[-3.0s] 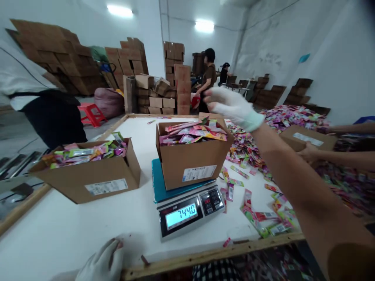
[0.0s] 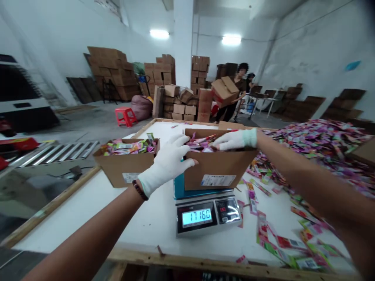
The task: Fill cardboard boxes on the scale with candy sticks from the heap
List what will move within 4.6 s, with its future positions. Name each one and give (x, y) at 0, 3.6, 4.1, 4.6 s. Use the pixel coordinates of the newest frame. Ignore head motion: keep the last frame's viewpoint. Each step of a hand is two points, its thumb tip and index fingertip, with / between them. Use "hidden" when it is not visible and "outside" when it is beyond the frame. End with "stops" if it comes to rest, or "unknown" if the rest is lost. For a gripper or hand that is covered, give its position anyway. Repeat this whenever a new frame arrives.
cardboard box of candy sticks: (214, 162) (128, 161) stops
right hand: (218, 148)/(214, 150) (224, 127)/(220, 118) (203, 123)/(201, 119) (212, 122)/(215, 122)

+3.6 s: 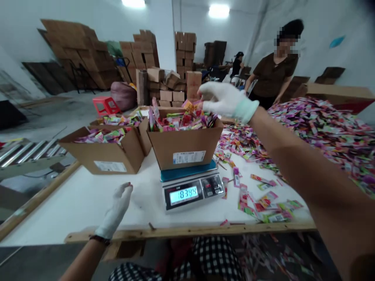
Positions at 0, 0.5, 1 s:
right hand: (198, 108)/(195, 98) (179, 105)/(177, 101) (189, 104)/(193, 105)

